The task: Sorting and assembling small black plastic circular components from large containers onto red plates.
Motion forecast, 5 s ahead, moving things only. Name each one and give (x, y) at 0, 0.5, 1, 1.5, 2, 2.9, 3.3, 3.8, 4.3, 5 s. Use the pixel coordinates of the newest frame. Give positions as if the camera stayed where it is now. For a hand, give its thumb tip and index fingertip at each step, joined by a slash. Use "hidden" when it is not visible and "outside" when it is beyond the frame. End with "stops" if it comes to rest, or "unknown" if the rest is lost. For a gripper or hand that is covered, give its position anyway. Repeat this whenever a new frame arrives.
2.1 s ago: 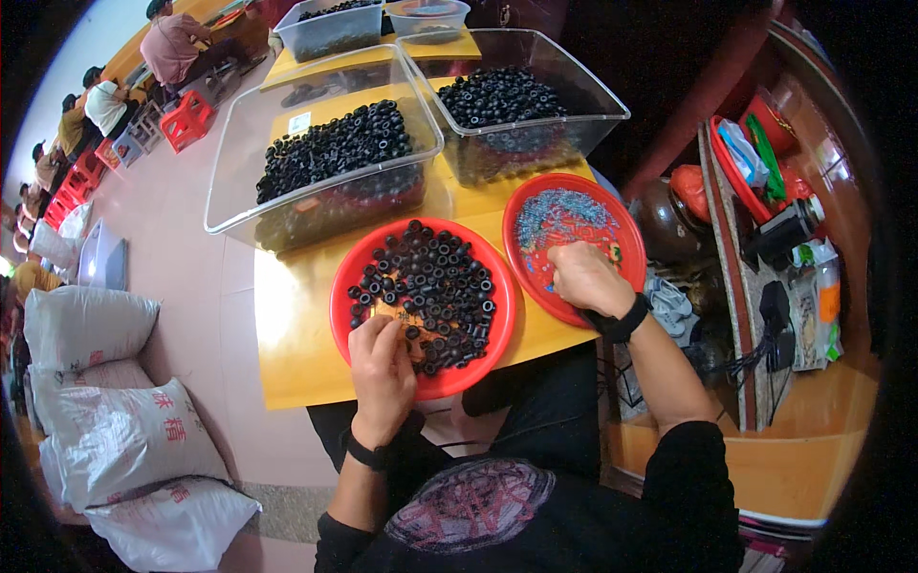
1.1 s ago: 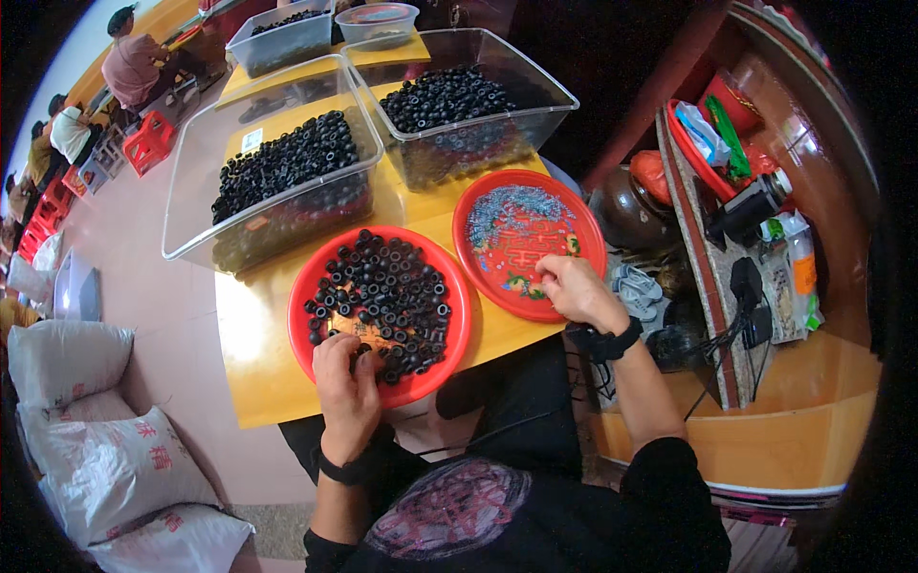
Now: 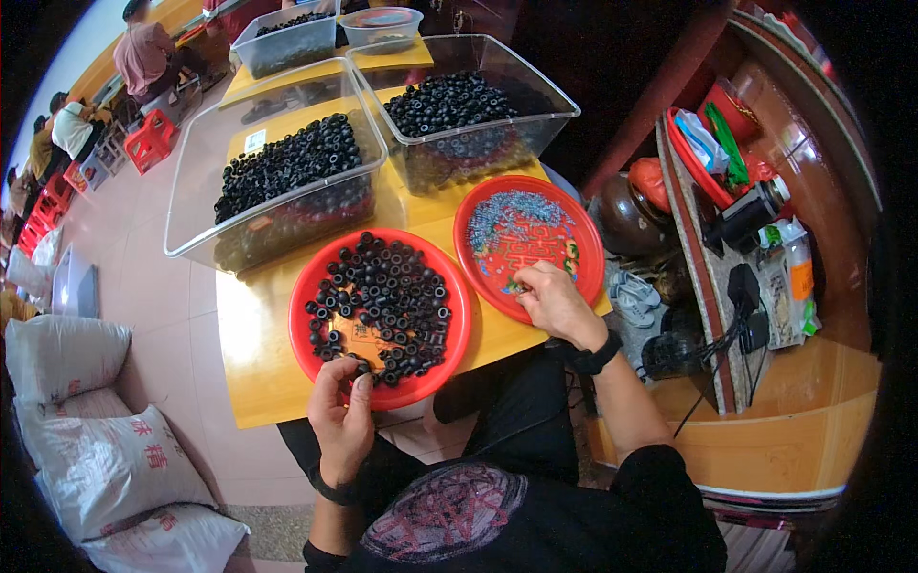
black plastic ring: (363, 368) (367, 373) (388, 384) (391, 392) (361, 386) (340, 386) (341, 385) (351, 383) (382, 381) (388, 385)
tiny blue pin: hidden hidden (462, 347) (394, 395) hidden hidden hidden hidden hidden hidden
left hand: (365, 376)/(358, 367) (367, 383)/(361, 369) (374, 390)/(379, 367) (383, 398)/(384, 382) (353, 391)/(352, 379) (326, 391)/(332, 374) (331, 391)/(333, 374) (340, 388)/(345, 372) (368, 382)/(374, 370) (379, 390)/(378, 372)
right hand: (524, 294)/(522, 284) (532, 281)/(530, 280) (467, 348)/(463, 342) (406, 394)/(398, 385) (415, 394)/(403, 357) (393, 385)/(390, 377) (393, 380)/(390, 373) (400, 359)/(391, 358) (393, 373)/(384, 368) (410, 382)/(399, 376)

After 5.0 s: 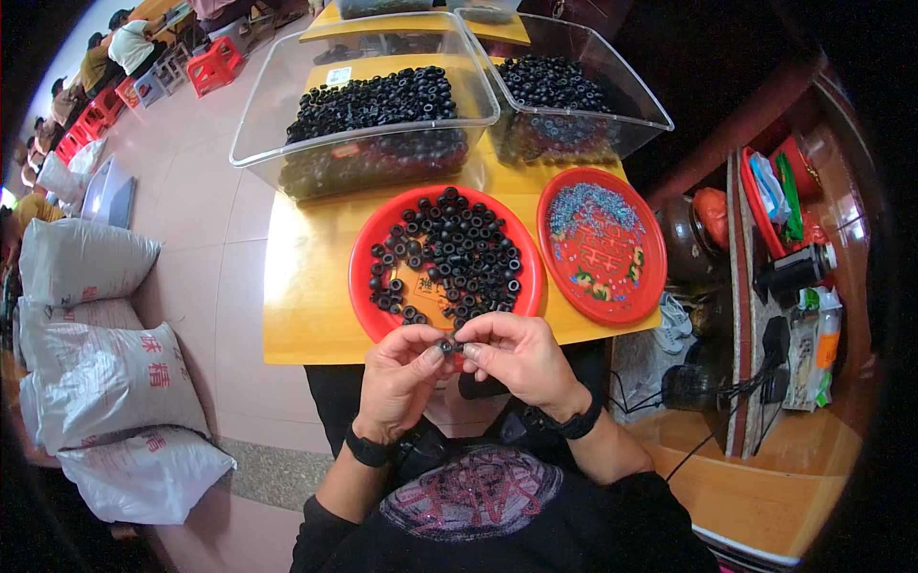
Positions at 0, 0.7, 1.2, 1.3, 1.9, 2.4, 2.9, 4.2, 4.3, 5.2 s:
black plastic ring: (445, 347) (446, 350) (450, 348) (451, 350) (453, 360) (448, 357) (451, 357) (451, 357) (450, 357) (454, 365)
left hand: (434, 350)/(437, 332) (435, 355)/(438, 334) (446, 361)/(446, 340) (448, 362)/(446, 342) (448, 368)/(448, 357) (447, 368)/(445, 353) (449, 363)/(448, 350) (446, 364)/(449, 350) (445, 364)/(448, 351) (451, 372)/(453, 357)
right hand: (469, 349)/(458, 339) (475, 346)/(468, 342) (476, 352)/(473, 343) (477, 354)/(474, 349) (468, 360)/(467, 356) (467, 355)/(459, 350) (464, 354)/(458, 354) (470, 359)/(465, 355) (471, 357)/(468, 357) (466, 364)/(459, 357)

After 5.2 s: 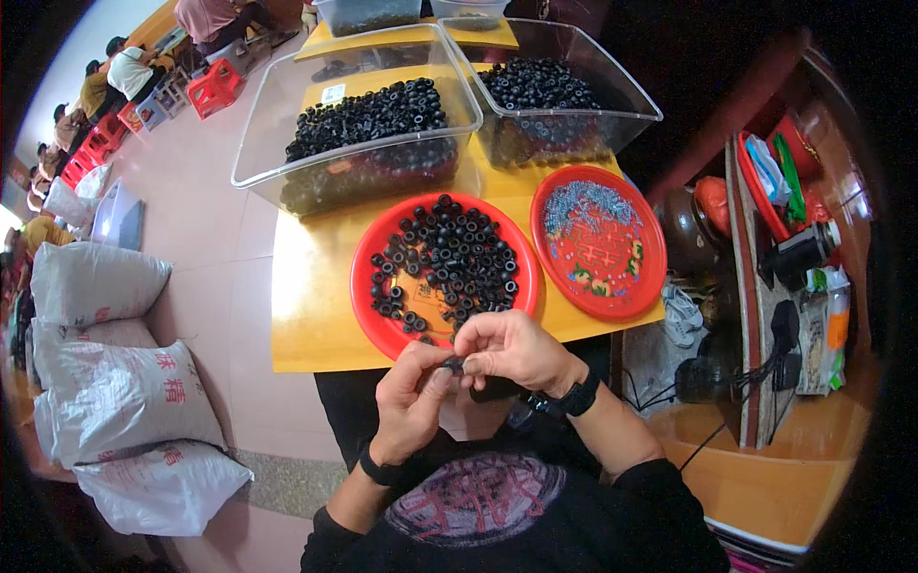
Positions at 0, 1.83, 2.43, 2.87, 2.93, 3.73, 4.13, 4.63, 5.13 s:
tiny blue pin: hidden hidden hidden hidden hidden hidden hidden (574, 307) (468, 343)
left hand: (451, 374)/(452, 359) (425, 355)/(423, 332) (424, 356)/(426, 341) (446, 352)/(451, 335) (449, 352)/(457, 335) (432, 343)/(437, 326) (415, 341)/(417, 323) (434, 345)/(439, 325) (441, 368)/(434, 345)
right hand: (464, 365)/(458, 359) (599, 245)/(597, 237) (573, 234)/(571, 229) (594, 245)/(584, 238) (595, 248)/(585, 242) (602, 281)/(600, 270) (605, 273)/(607, 268) (583, 309)/(584, 304) (481, 351)/(479, 344)

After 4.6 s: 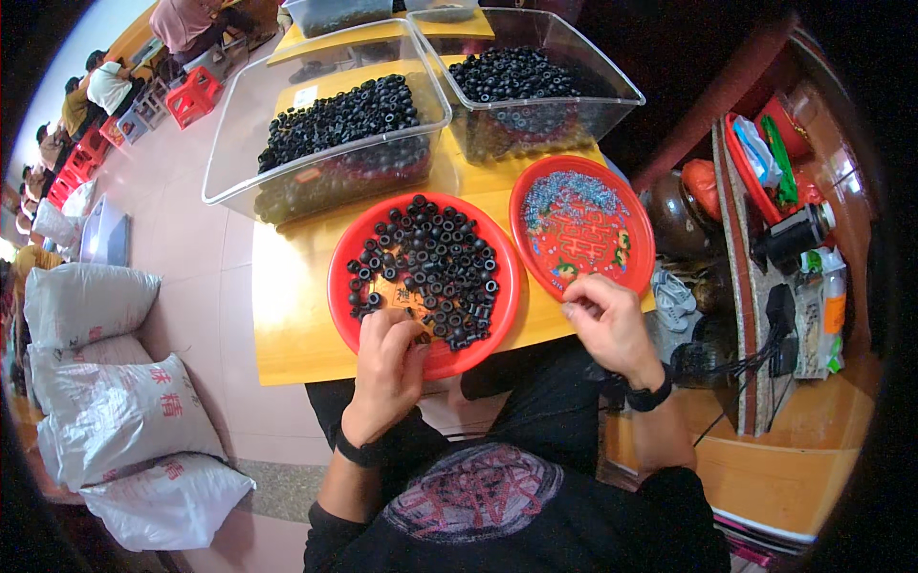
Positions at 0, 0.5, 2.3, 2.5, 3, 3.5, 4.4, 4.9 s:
black plastic ring: (423, 338) (420, 364) (395, 354) (385, 349) (391, 351) (412, 364) (439, 362) (434, 361)
small black plastic insert: hidden (409, 312) (409, 312) (409, 312) (429, 327) (449, 342) (453, 359) (453, 356)
tiny blue pin: (561, 304) (450, 348) hidden hidden hidden hidden hidden hidden
left hand: (418, 348)/(422, 329) (424, 373)/(417, 350) (383, 357)/(391, 345) (372, 353)/(382, 343) (377, 352)/(390, 343) (397, 362)/(407, 348) (425, 367)/(433, 346) (423, 369)/(427, 344)
right hand: (570, 306)/(571, 301) (464, 356)/(461, 349) (456, 341)/(446, 321) (438, 318)/(429, 311) (424, 320)/(421, 316) (457, 340)/(446, 335) (462, 358)/(454, 349) (463, 359)/(458, 354)

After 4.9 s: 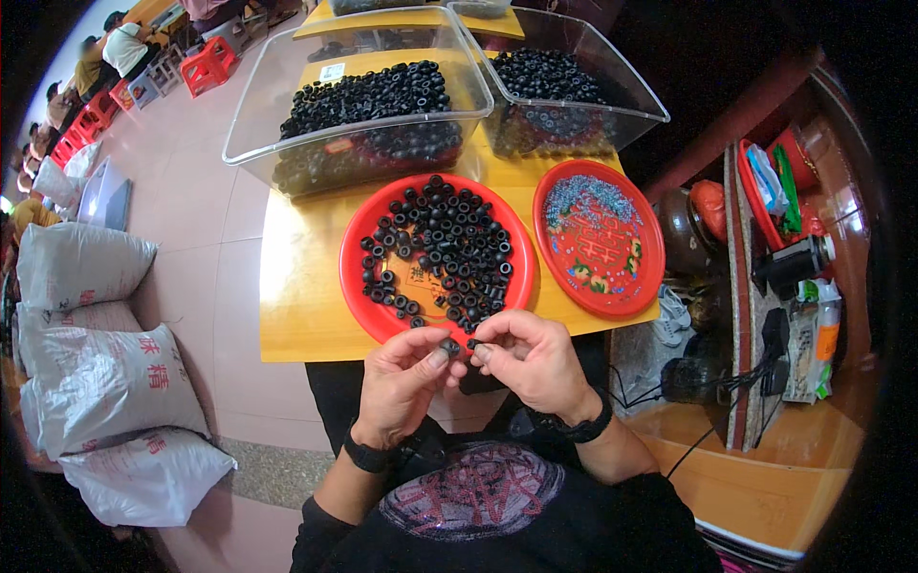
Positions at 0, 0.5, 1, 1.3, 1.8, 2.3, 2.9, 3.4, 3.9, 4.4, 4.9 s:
black plastic ring: (450, 348) (455, 350) (455, 359) (455, 360) (466, 361) hidden hidden hidden hidden hidden hidden
left hand: (438, 356)/(444, 331) (448, 360)/(450, 338) (446, 365)/(447, 351) (452, 370)/(453, 356) (462, 368)/(464, 357) (476, 382)/(483, 356) (468, 362)/(462, 333) (449, 360)/(451, 348) (449, 376)/(453, 361) (437, 359)/(438, 349) (442, 349)/(460, 334)
right hand: (481, 348)/(476, 342) (480, 352)/(479, 342) (485, 357)/(476, 347) (479, 361)/(474, 354) (478, 363)/(471, 354) (484, 377)/(457, 369) (484, 350)/(467, 351) (621, 120)/(612, 108) (605, 291)/(604, 280) (585, 280)/(575, 273) (581, 280)/(582, 276)

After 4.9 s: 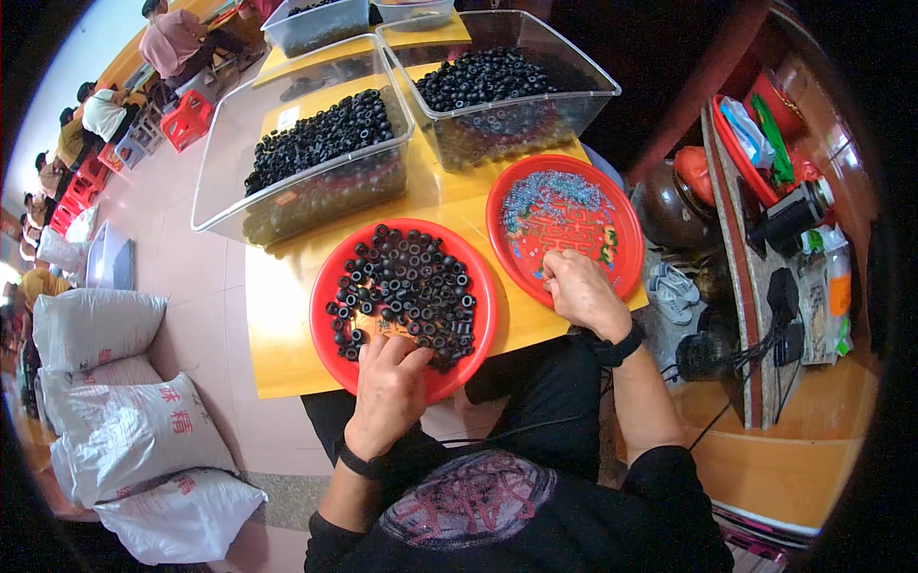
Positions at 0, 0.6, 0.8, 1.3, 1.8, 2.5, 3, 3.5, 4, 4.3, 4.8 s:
black plastic ring: hidden (400, 356) (407, 367) (398, 375) (395, 375) (393, 371) (366, 366) (375, 370) (413, 365) (417, 369) (422, 371)
small black plastic insert: hidden hidden hidden hidden hidden hidden hidden (417, 344) (435, 357) (436, 366) (430, 369)
tiny blue pin: hidden (570, 268) (493, 325) (428, 371) (422, 372) hidden hidden hidden hidden hidden hidden
left hand: (416, 371)/(430, 354) (399, 363)/(397, 347) (399, 371)/(408, 352) (391, 381)/(400, 361) (389, 381)/(394, 361) (388, 378)/(395, 361) (357, 370)/(364, 360) (365, 374)/(373, 363) (401, 371)/(409, 352) (406, 375)/(413, 354) (413, 378)/(420, 359)
right hand: (556, 279)/(555, 275) (576, 264)/(574, 261) (503, 319)/(498, 315) (441, 372)/(438, 365) (432, 371)/(430, 363) (414, 384)/(398, 368) (423, 352)/(412, 344) (425, 350)/(415, 343) (447, 350)/(429, 344) (446, 359)/(430, 356) (438, 369)/(430, 364)

